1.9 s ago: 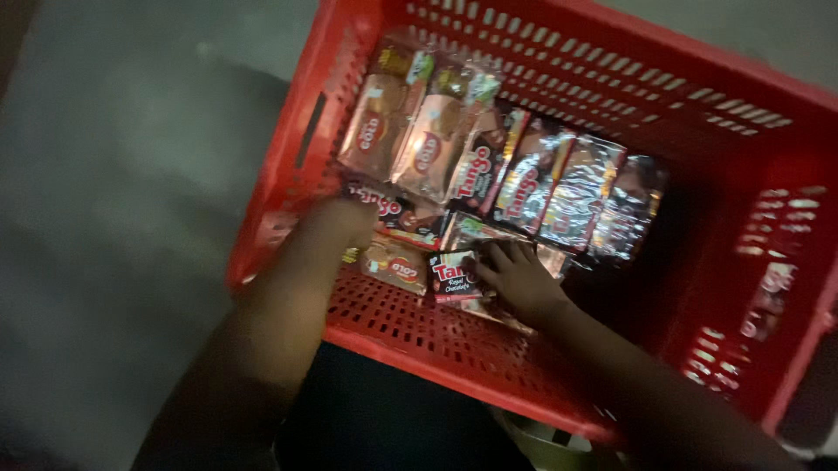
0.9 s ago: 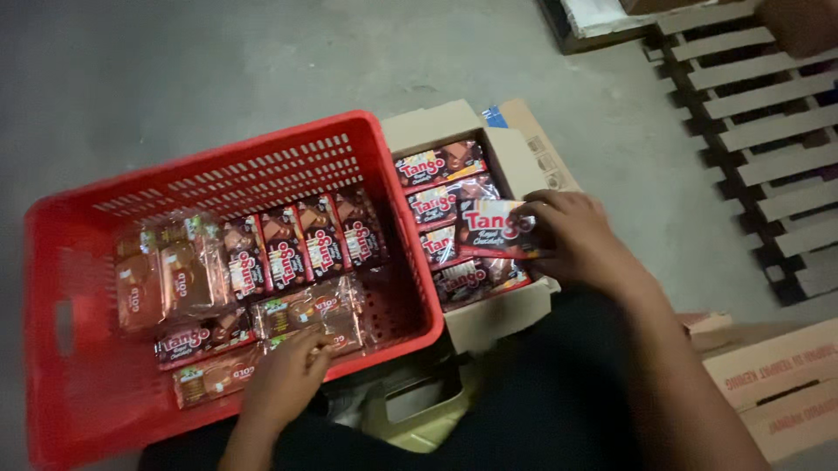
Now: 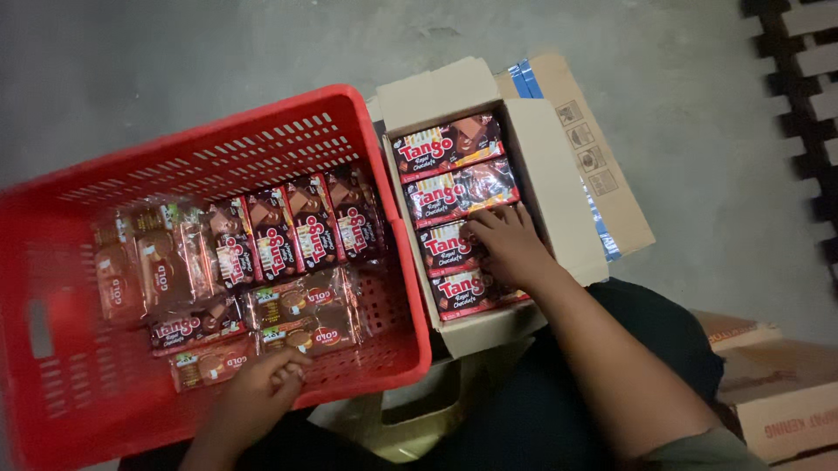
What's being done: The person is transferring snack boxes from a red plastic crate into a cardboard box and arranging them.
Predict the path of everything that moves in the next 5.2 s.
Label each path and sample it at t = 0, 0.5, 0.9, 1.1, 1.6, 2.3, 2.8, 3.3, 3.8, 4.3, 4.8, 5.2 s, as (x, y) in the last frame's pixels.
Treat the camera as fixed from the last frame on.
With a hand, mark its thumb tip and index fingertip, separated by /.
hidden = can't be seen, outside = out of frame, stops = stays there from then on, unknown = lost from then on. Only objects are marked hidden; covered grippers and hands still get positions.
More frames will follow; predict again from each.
Tango chocolate wafer pack: (196, 324) (196, 324) (196, 324) (196, 324) (196, 324) (196, 324) (196, 324) (206, 326) (276, 313) (286, 311) (288, 341) (399, 414)
left hand: (301, 374)/(313, 370) (302, 376)/(311, 372) (303, 376)/(311, 374) (304, 374)/(312, 369) (269, 360)/(270, 348) (248, 334)/(259, 313) (234, 340)/(240, 338) (257, 306)/(242, 300) (270, 348)/(267, 285) (256, 349)/(261, 299) (273, 397)/(254, 349) outside/(377, 424)
right hand: (491, 262)/(466, 237) (445, 273)/(469, 223) (439, 264)/(458, 209) (435, 262)/(454, 206) (470, 238)/(479, 203) (370, 308)/(350, 295) (373, 275)/(371, 258) (390, 273)/(392, 235) (393, 274)/(398, 238) (386, 272)/(389, 236) (335, 340)/(323, 307) (450, 458)/(430, 392)

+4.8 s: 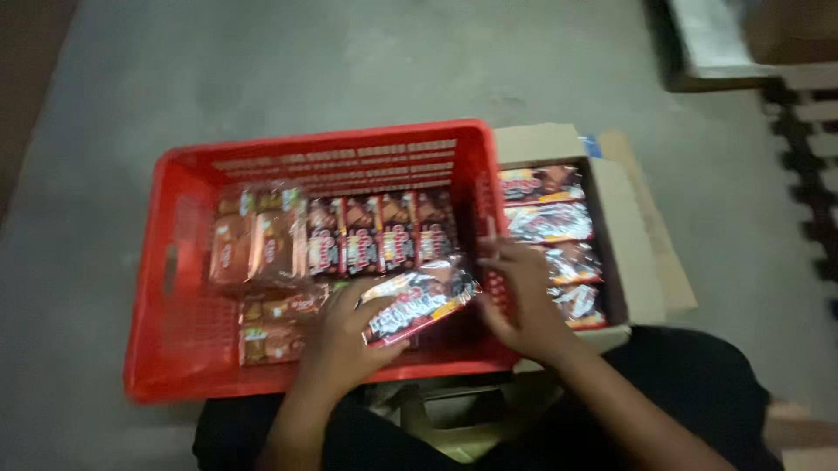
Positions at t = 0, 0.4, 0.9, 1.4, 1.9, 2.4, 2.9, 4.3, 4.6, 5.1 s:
Tango chocolate wafer pack: (416, 300) (514, 374) (583, 306) (556, 309) stops
left hand: (400, 343)/(394, 298) (508, 425)/(506, 370) (519, 351)/(513, 326) (513, 345)/(509, 329) (516, 344)/(510, 331) (515, 343)/(504, 329) (511, 342)/(500, 331) (447, 273)/(428, 230) (434, 252)/(417, 233) (457, 254)/(416, 215)
right hand: (480, 295)/(482, 263) (556, 420)/(547, 356) (615, 348)/(616, 292) (581, 334)/(575, 290) (568, 327)/(570, 272) (523, 310)/(513, 272) (526, 314)/(512, 273) (532, 281)/(546, 245) stops

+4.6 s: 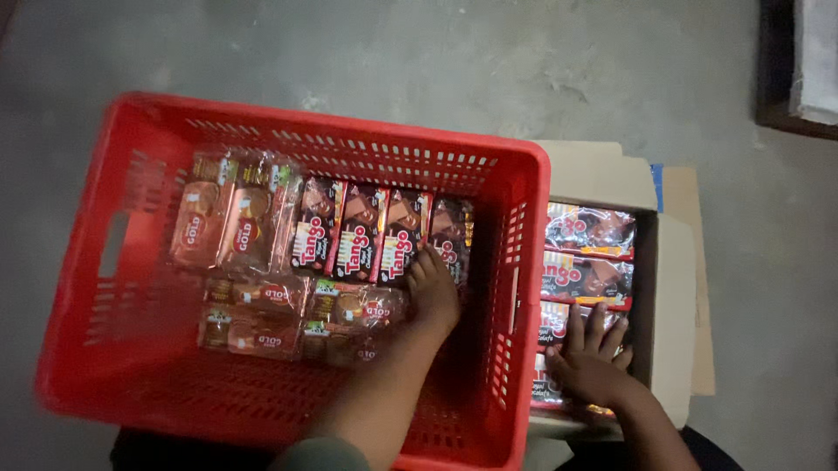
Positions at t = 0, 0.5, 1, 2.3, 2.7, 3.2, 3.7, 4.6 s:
Tango chocolate wafer pack: (449, 239) (449, 237) (444, 260) (626, 377) (590, 292) (586, 267) (592, 236) (598, 232)
left hand: (439, 272)/(425, 245) (467, 288)/(429, 229) (447, 314)/(429, 276) outside/(473, 441) (474, 464)/(456, 447) (450, 451)/(438, 439) (465, 458)/(447, 449) (477, 462)/(455, 455)
right hand: (549, 348)/(574, 306) (547, 346)/(575, 304) (549, 346)/(576, 304) (644, 426)/(668, 361) (614, 341)/(630, 273) (593, 304)/(601, 260) (598, 268)/(602, 237) (617, 275)/(629, 245)

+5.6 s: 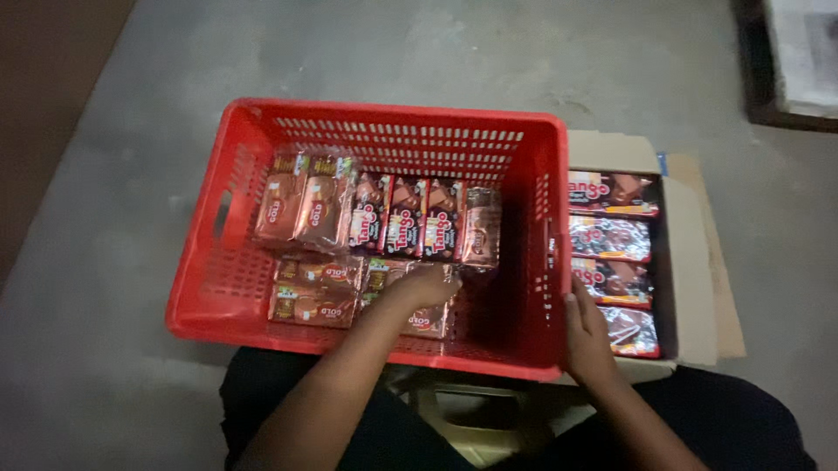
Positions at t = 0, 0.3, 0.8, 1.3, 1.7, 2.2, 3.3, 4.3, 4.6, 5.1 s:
Tango chocolate wafer pack: (444, 220) (444, 220) (444, 220) (446, 214) (446, 210) (462, 217) (552, 335) (628, 237) (613, 232) (605, 236)
left hand: (461, 277)/(441, 286) (460, 236)/(447, 233) (480, 261)/(449, 225) (447, 248)/(436, 219) (466, 262)/(432, 217) (474, 260)/(439, 225) (507, 390)/(514, 351) (500, 329)/(498, 337) stops
right hand: (574, 296)/(567, 274) (571, 291)/(564, 272) (570, 296)/(568, 278) (570, 296)/(578, 280) (572, 299)/(577, 282) (570, 292)/(559, 277) (588, 382)/(583, 306) (640, 276)/(653, 219) (629, 261)/(634, 216) (630, 266)/(619, 221)

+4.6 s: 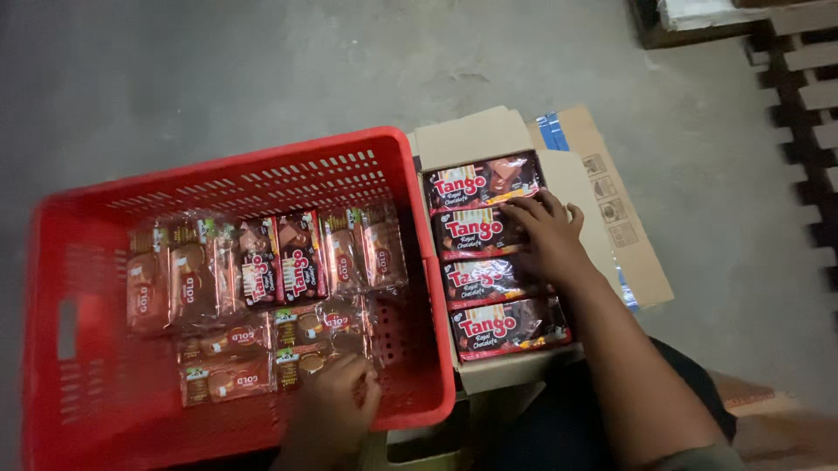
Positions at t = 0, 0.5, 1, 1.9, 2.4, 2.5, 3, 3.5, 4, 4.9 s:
left hand: (369, 379)/(366, 392) (370, 380)/(366, 392) (371, 378)/(363, 398) (358, 389)/(360, 394) (259, 362)/(270, 358) (236, 337)/(242, 346) (292, 266)/(267, 251) (337, 292)/(281, 261) (332, 290)/(283, 255) (281, 282)/(253, 279)
right hand: (512, 254)/(502, 208) (517, 258)/(494, 213) (499, 246)/(500, 207) (453, 282)/(444, 267) (454, 282)/(448, 266) (451, 281)/(443, 280) (444, 288)/(439, 292) (458, 283)/(457, 282) (456, 287)/(454, 279) (457, 283)/(458, 266)

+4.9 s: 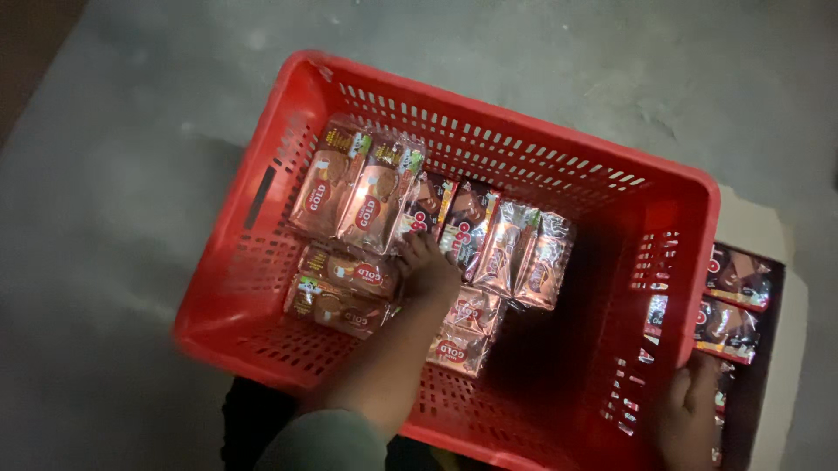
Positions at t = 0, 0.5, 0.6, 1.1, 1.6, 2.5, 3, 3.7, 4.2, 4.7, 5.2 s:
Tango chocolate wafer pack: (717, 385) (717, 385) (717, 385) (717, 385) (717, 385) (692, 374) (717, 383) outside outside outside (816, 393)
Tango chocolate wafer pack: (467, 228) (484, 236) stops
Tango chocolate wafer pack: (424, 213) (430, 212) (430, 212) (471, 245) (576, 363) (734, 422) (736, 419) (784, 439) (686, 372) (687, 365) (682, 371)
left hand: (450, 250)/(420, 230) (430, 259)/(418, 226) (421, 242)/(415, 221) (483, 282)/(447, 241) (576, 457)/(562, 382) outside/(735, 452) outside/(737, 448) outside/(788, 458) (672, 393)/(673, 374) (661, 413)/(682, 380) (649, 443)/(653, 387)
right hand: (687, 371)/(682, 350) (686, 370)/(677, 355) (686, 370)/(677, 355) (680, 368)/(666, 363) (683, 376)/(659, 361) (721, 417)/(731, 408) (767, 426)/(776, 423) outside outside outside outside

